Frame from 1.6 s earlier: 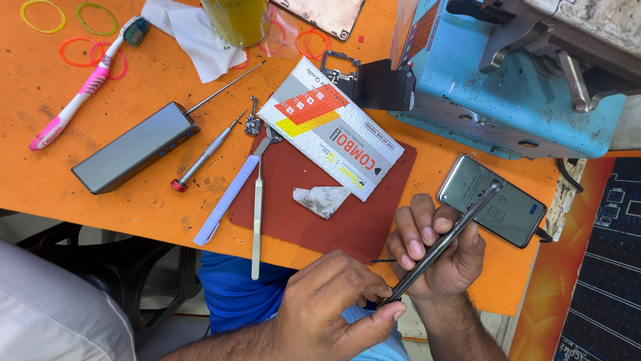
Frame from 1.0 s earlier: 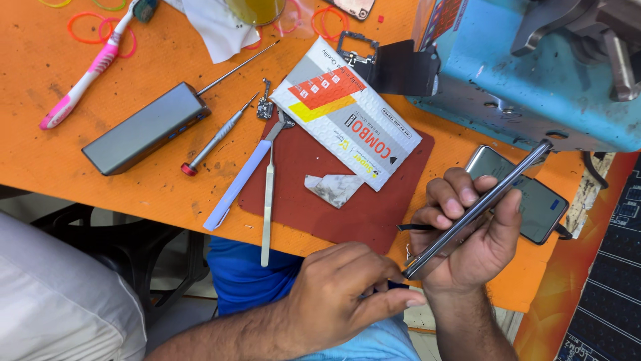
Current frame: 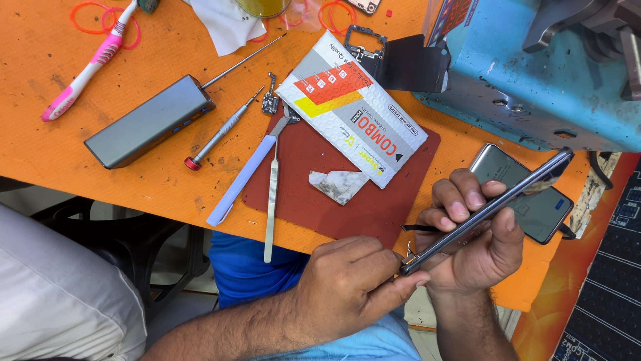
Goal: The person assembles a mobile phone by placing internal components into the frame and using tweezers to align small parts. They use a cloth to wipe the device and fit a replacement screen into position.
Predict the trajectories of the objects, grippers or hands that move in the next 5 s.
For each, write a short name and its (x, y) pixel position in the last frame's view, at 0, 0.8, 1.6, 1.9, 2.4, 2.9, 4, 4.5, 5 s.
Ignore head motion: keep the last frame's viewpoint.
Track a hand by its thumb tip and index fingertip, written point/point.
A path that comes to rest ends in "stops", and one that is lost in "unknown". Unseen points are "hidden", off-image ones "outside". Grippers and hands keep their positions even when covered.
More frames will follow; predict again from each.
opened black smartphone: (487, 212) (492, 230) (394, 280) (390, 278) (314, 228) (246, 220) (213, 237) (202, 250) (207, 231)
white COMBO screen packet: (352, 108) (352, 108) (352, 108) (352, 108) (352, 108) (352, 108) (363, 121) (236, 70) (332, 74)
small crumpled stained white cloth: (339, 186) (339, 186) (339, 186) (339, 186) (338, 184) (337, 182) (441, 196) stops
left hand: (420, 288)/(392, 273) (421, 293)/(400, 282) (359, 217)/(387, 222) (378, 246)/(393, 225) (289, 220)/(299, 202) (212, 218)/(209, 188) (175, 237)/(175, 209) (164, 251)/(166, 226) (171, 232)/(160, 202)
right hand: (509, 217)/(490, 201) (515, 232)/(491, 225) (360, 297)/(354, 313) (356, 279)/(345, 300) (440, 222)/(454, 202) (352, 214)/(351, 181) (401, 167)/(425, 149) (304, 118)/(311, 83) (409, 112)/(425, 99)

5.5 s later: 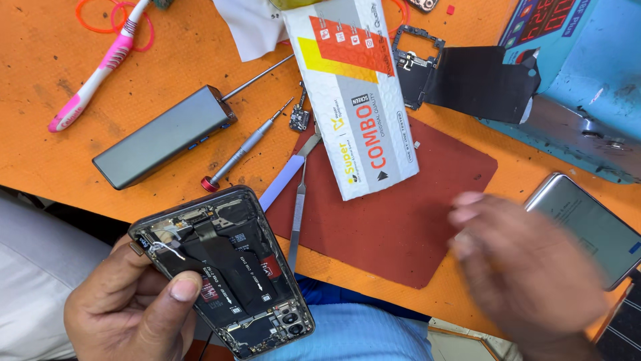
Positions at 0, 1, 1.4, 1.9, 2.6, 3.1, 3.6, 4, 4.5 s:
opened black smartphone: (225, 273) (386, 278) (367, 256) (372, 239) (390, 262) (395, 280) stops
left hand: (191, 276)/(182, 240) (377, 258)/(368, 199) (365, 274)/(342, 224) (359, 280)/(344, 227) (373, 245)/(371, 210) (369, 237)/(369, 213) (387, 253)/(390, 226) (366, 259)/(375, 234) (380, 236)/(362, 230)
right hand: (452, 234)/(463, 211) (411, 278)/(410, 260) (389, 252)/(391, 236) (395, 230)/(391, 220) (396, 271)/(406, 254) (406, 275)/(415, 263) (402, 273)/(417, 261) (402, 271)/(401, 229) (393, 288)/(385, 240)

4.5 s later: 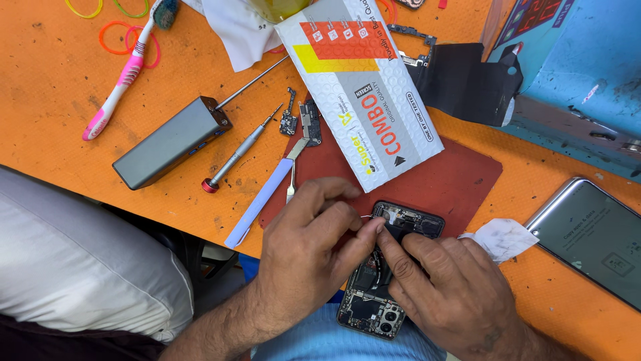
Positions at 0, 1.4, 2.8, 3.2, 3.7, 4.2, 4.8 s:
left hand: (375, 231)/(357, 224) (368, 244)/(383, 217) (379, 251)/(388, 216) (370, 252)/(379, 217) (372, 250)/(382, 221) (352, 264)/(374, 218) (322, 314)/(308, 289)
right hand: (393, 283)/(383, 234) (395, 281)/(392, 239) (392, 289)/(398, 250) (396, 283)/(393, 243) (399, 285)/(395, 243) (403, 281)/(390, 246) (433, 354)/(439, 353)

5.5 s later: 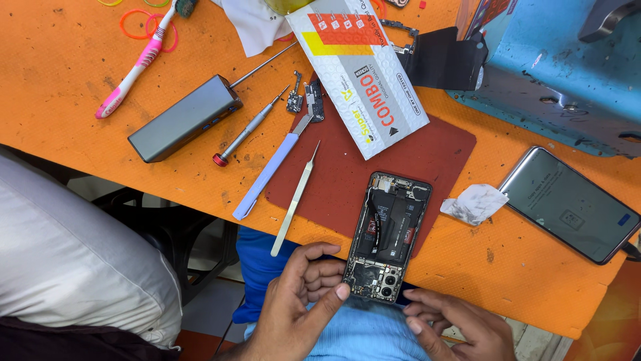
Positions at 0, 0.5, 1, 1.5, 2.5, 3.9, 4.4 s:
small circuit board with thin arm: (294, 99) (294, 99) (294, 99) (293, 101) (394, 181) (392, 183) (385, 182)
left hand: (342, 288)/(335, 250) (312, 257)/(305, 236) (301, 110)/(284, 86) (299, 113)/(282, 95) (371, 180)/(381, 164) (363, 199)/(385, 168) (368, 199)/(364, 182)
right hand: (409, 316)/(414, 290) (429, 262)/(435, 241) (385, 197)/(379, 161) (427, 170)/(423, 153) (418, 211)/(411, 192) (414, 213)/(399, 185) (409, 216)/(394, 184)

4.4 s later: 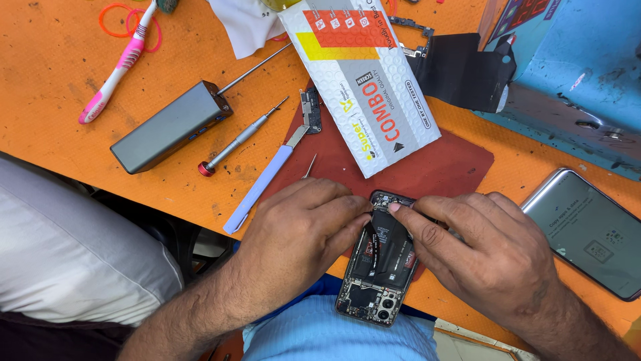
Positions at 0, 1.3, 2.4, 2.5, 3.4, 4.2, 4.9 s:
small circuit board with thin arm: (387, 204) hidden (384, 203) (384, 202) (386, 201) (389, 204) (398, 209)
left hand: (366, 228)/(362, 207) (364, 221)/(383, 195) (356, 236)/(365, 202) (352, 240)/(364, 206) (357, 232)/(361, 218) (358, 234)/(370, 206) (367, 228)/(382, 205)
right hand: (411, 243)/(396, 211) (393, 261)/(379, 224) (386, 247)/(378, 210) (382, 247)/(376, 209) (381, 245)/(381, 203) (388, 253)/(375, 225) (376, 267)/(370, 241)

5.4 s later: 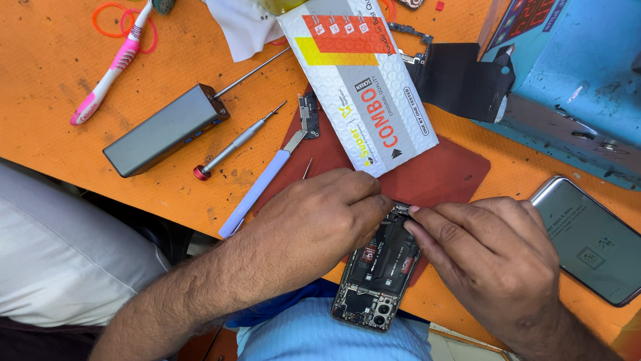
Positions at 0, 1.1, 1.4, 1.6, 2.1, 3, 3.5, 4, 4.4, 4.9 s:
small circuit board with thin arm: (400, 211) (400, 212) (403, 212) (405, 212) (405, 212) (396, 209) (383, 200) (390, 208) (399, 210) (400, 207)
left hand: (374, 232)/(379, 211) (369, 244)/(385, 208) (370, 239)/(389, 209) (370, 237)/(390, 212) (371, 238)/(392, 204) (378, 226)/(383, 198) (375, 217)/(373, 189) (369, 222)/(375, 193) (364, 224)/(382, 196) (370, 227)/(382, 201)
right hand: (411, 230)/(419, 212) (413, 230)/(425, 215) (416, 230)/(423, 216) (416, 226)/(424, 216) (424, 218)/(437, 205) (419, 213)/(431, 193) (379, 249)/(388, 215) (385, 264)/(390, 250) (405, 305)/(386, 273) (397, 313)/(375, 286)

